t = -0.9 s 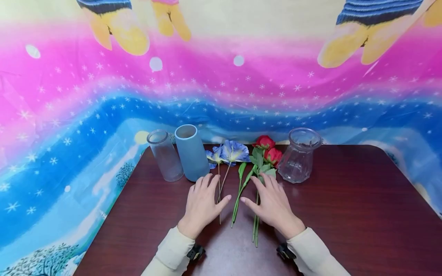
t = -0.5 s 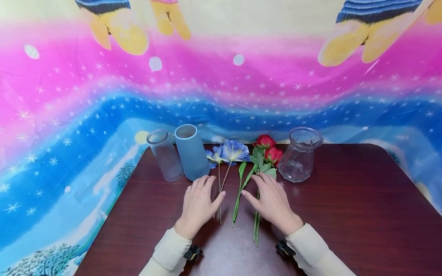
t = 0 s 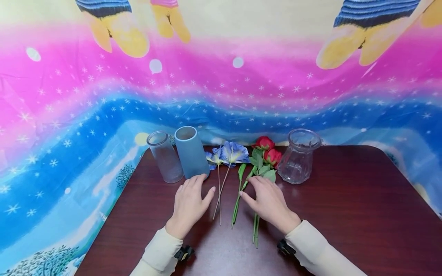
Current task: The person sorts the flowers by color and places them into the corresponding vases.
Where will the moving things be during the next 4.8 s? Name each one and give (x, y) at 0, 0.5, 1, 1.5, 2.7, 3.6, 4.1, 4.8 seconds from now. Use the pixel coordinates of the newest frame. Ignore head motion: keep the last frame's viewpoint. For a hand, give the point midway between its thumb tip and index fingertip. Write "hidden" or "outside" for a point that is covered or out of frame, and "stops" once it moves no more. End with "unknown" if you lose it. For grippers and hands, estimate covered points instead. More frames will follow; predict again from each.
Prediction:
frosted clear cylindrical vase: (166, 158) (166, 158) (166, 158) (166, 158) (166, 158) (165, 159) (160, 161) (160, 169)
left hand: (213, 182) (199, 181) (183, 178) (164, 170) (148, 145) (150, 147) (142, 151) (140, 160)
right hand: (246, 187) (241, 188) (234, 189) (228, 190) (220, 192) (221, 192) (222, 194) (226, 198)

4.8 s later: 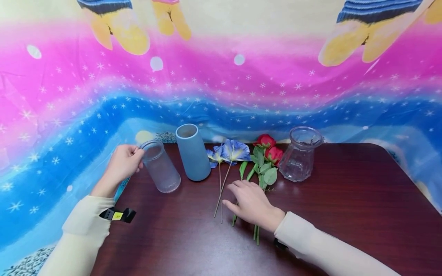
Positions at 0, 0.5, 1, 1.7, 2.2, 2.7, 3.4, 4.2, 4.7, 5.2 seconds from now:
frosted clear cylindrical vase: (161, 167) (169, 171) (181, 180) (187, 184) stops
left hand: (142, 158) (151, 161) (164, 169) (170, 173) stops
right hand: (227, 196) (232, 196) (234, 198) (235, 198) (233, 196) (230, 190) (223, 181) (222, 185) (223, 183) (227, 178)

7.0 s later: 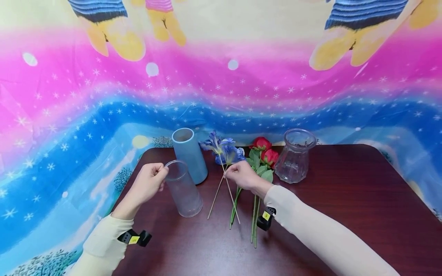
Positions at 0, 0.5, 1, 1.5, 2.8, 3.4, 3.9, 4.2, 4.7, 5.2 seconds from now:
blue iris flower: (220, 156) (222, 149) (222, 138) (222, 129) (210, 99) (201, 90) (186, 105) (178, 120) (171, 135) (168, 144)
right hand: (228, 178) (229, 171) (226, 163) (223, 155) (202, 128) (190, 120) (183, 132) (181, 146) (178, 159) (177, 166)

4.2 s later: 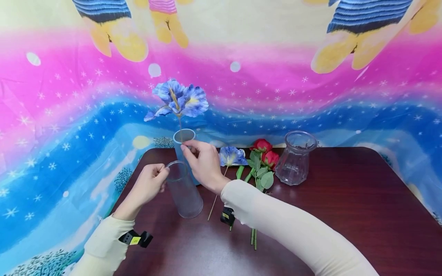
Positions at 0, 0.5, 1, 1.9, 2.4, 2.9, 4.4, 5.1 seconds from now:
blue iris flower: (180, 121) (173, 136) (170, 145) (174, 160) stops
right hand: (182, 146) (180, 160) (178, 167) (179, 169) (182, 168) (192, 161) (222, 172) (225, 177)

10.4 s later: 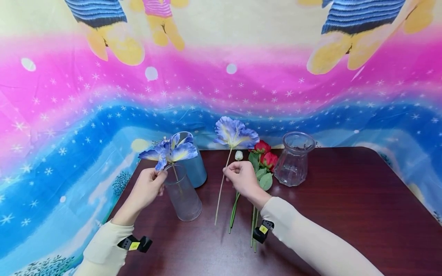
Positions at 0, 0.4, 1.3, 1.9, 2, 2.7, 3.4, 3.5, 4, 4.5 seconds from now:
blue iris flower: (231, 152) (229, 148) (223, 136) (215, 126) (213, 124) (203, 113) (196, 115) (193, 122) (183, 143) (179, 150)
right hand: (226, 173) (225, 171) (217, 162) (206, 155) (204, 153) (192, 141) (187, 139) (186, 145) (182, 166) (181, 174)

